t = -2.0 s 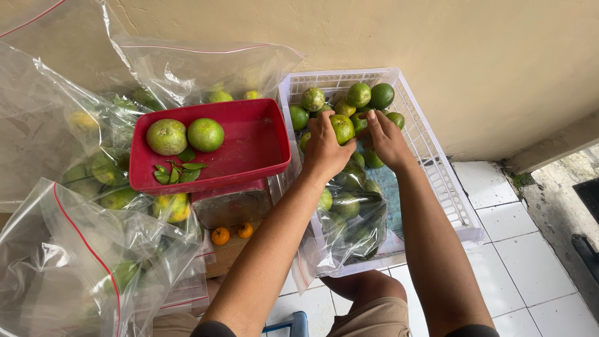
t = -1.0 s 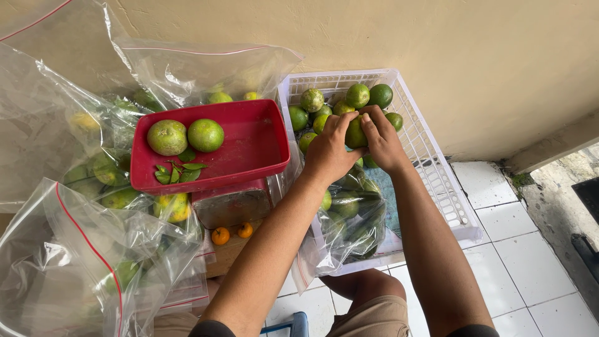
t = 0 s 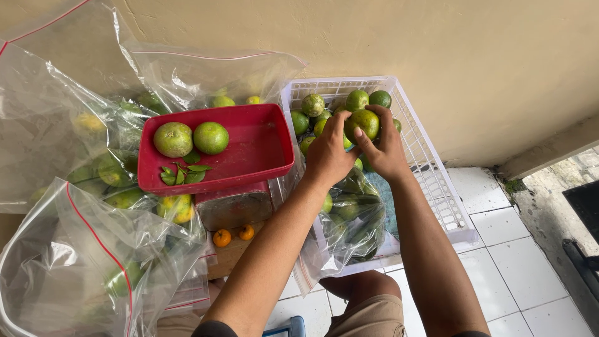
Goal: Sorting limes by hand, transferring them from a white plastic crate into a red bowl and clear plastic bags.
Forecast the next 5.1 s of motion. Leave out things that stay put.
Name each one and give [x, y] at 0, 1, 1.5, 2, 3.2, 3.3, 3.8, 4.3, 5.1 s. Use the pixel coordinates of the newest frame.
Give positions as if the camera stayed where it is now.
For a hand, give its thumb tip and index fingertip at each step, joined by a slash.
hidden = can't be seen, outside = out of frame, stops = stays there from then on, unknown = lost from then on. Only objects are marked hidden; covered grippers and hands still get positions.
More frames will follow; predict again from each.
large yellow-green lime: [363, 125] [365, 131] [364, 137] [367, 133] [204, 150] [179, 155] [185, 159] [188, 169] [188, 169]
left hand: [364, 144]/[350, 115] [355, 123]/[357, 120] [356, 125]/[356, 129] [371, 134]/[360, 121] [150, 156]/[137, 137] [115, 158]/[96, 141] [112, 157]/[104, 141] [218, 155]/[227, 147] [335, 152]/[326, 139]
right hand: [355, 129]/[368, 107] [362, 130]/[359, 112] [380, 119]/[361, 117] [391, 116]/[364, 116] [192, 178]/[214, 130] [166, 183]/[185, 139] [168, 185]/[175, 155] [294, 139]/[291, 124] [345, 149]/[342, 131]

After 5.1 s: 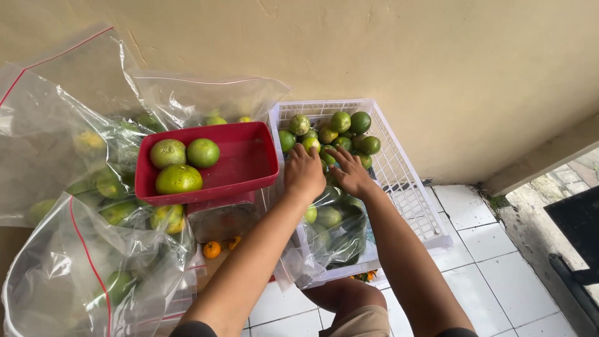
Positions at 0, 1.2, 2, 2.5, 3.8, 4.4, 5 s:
left hand: [318, 167]/[311, 155] [326, 177]/[309, 159] [323, 176]/[303, 159] [322, 177]/[305, 165] [321, 176]/[313, 179] stops
right hand: [328, 164]/[325, 148] [347, 163]/[354, 156] [347, 174]/[358, 162] [353, 175]/[369, 163] [351, 161]/[352, 154] stops

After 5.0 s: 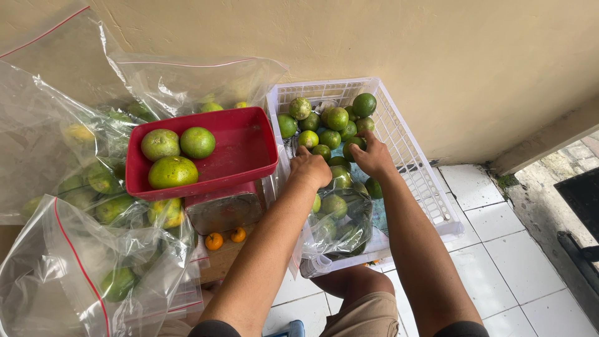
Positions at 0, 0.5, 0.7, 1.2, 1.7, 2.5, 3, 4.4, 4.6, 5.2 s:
left hand: [326, 164]/[316, 166] [328, 166]/[316, 166] [328, 166]/[317, 166] [326, 165]/[315, 164] [325, 165]/[316, 166] [327, 165]/[316, 164] [324, 165]/[315, 165] [325, 164]/[316, 166] [325, 164]/[316, 164] [325, 162]/[326, 155]

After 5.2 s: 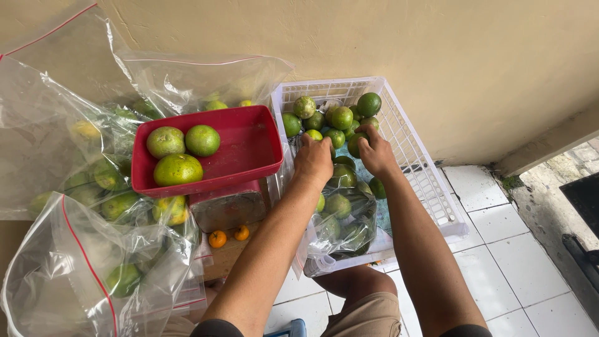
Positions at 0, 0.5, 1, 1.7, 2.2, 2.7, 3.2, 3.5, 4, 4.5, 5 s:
small light green lime: [328, 150] [335, 138] [337, 138] [336, 142] [339, 146] stops
left hand: [328, 161]/[329, 154] [337, 145]/[336, 139] [339, 137]/[334, 130] [338, 138]/[339, 135] [345, 135]/[334, 137] [348, 143]/[335, 145] [344, 135]/[340, 140] [346, 135]/[338, 139] [351, 137]/[335, 142] [354, 140]/[335, 144] [352, 147]/[334, 148]
right hand: [362, 140]/[355, 130] [364, 134]/[354, 130] [350, 136]/[355, 129] [346, 138]/[357, 130] [342, 145]/[359, 132] [347, 149]/[358, 136] [353, 132]/[350, 131] [347, 139]/[351, 130] [350, 142]/[354, 130] [347, 138]/[354, 130] [342, 144]/[352, 134]

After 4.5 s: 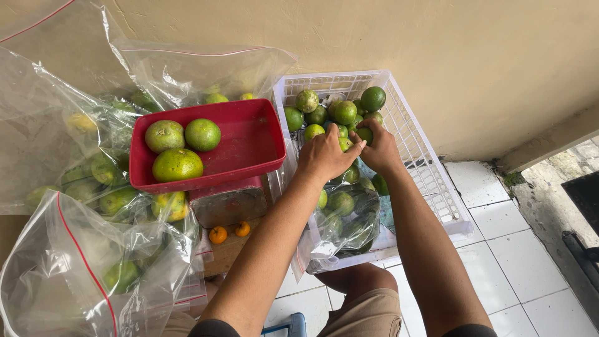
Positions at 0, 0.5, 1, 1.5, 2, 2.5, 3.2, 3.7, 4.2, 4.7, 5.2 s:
left hand: [359, 137]/[338, 141] [356, 144]/[338, 144] [351, 138]/[341, 140] [349, 131]/[340, 133] [342, 156]/[337, 131] [343, 152]/[333, 126] [342, 156]/[342, 148] stops
right hand: [350, 134]/[357, 126] [345, 140]/[356, 130] [358, 123]/[359, 121] [348, 140]/[362, 123] [347, 130]/[363, 123] [349, 132]/[361, 119] [350, 131]/[357, 119] [351, 126]/[357, 119] [352, 125]/[357, 122] [369, 118]/[359, 124] [359, 121]/[361, 124]

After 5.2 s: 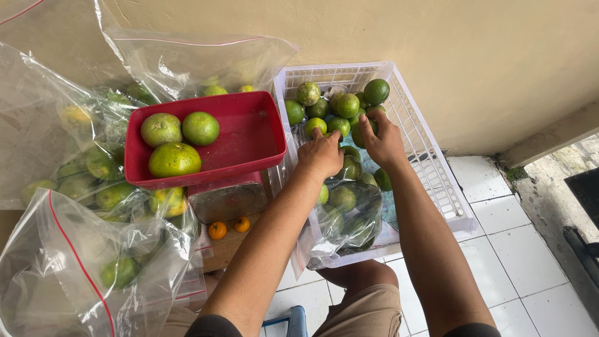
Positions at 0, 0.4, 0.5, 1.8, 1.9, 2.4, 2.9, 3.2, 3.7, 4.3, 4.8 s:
left hand: [344, 150]/[340, 144] [343, 150]/[340, 143] [344, 150]/[340, 143] [343, 149]/[339, 142] [343, 143]/[342, 138] [345, 139]/[343, 138] [337, 151]/[337, 132] [338, 155]/[335, 141] [338, 154]/[330, 140] stops
right hand: [362, 114]/[363, 118] [367, 113]/[363, 119] [361, 114]/[361, 119] [372, 112]/[361, 117] [373, 111]/[361, 117] [349, 123]/[359, 120] [349, 129]/[363, 118] [348, 129]/[363, 118] [350, 123]/[361, 119] [364, 117]/[359, 122] [361, 116]/[362, 121]

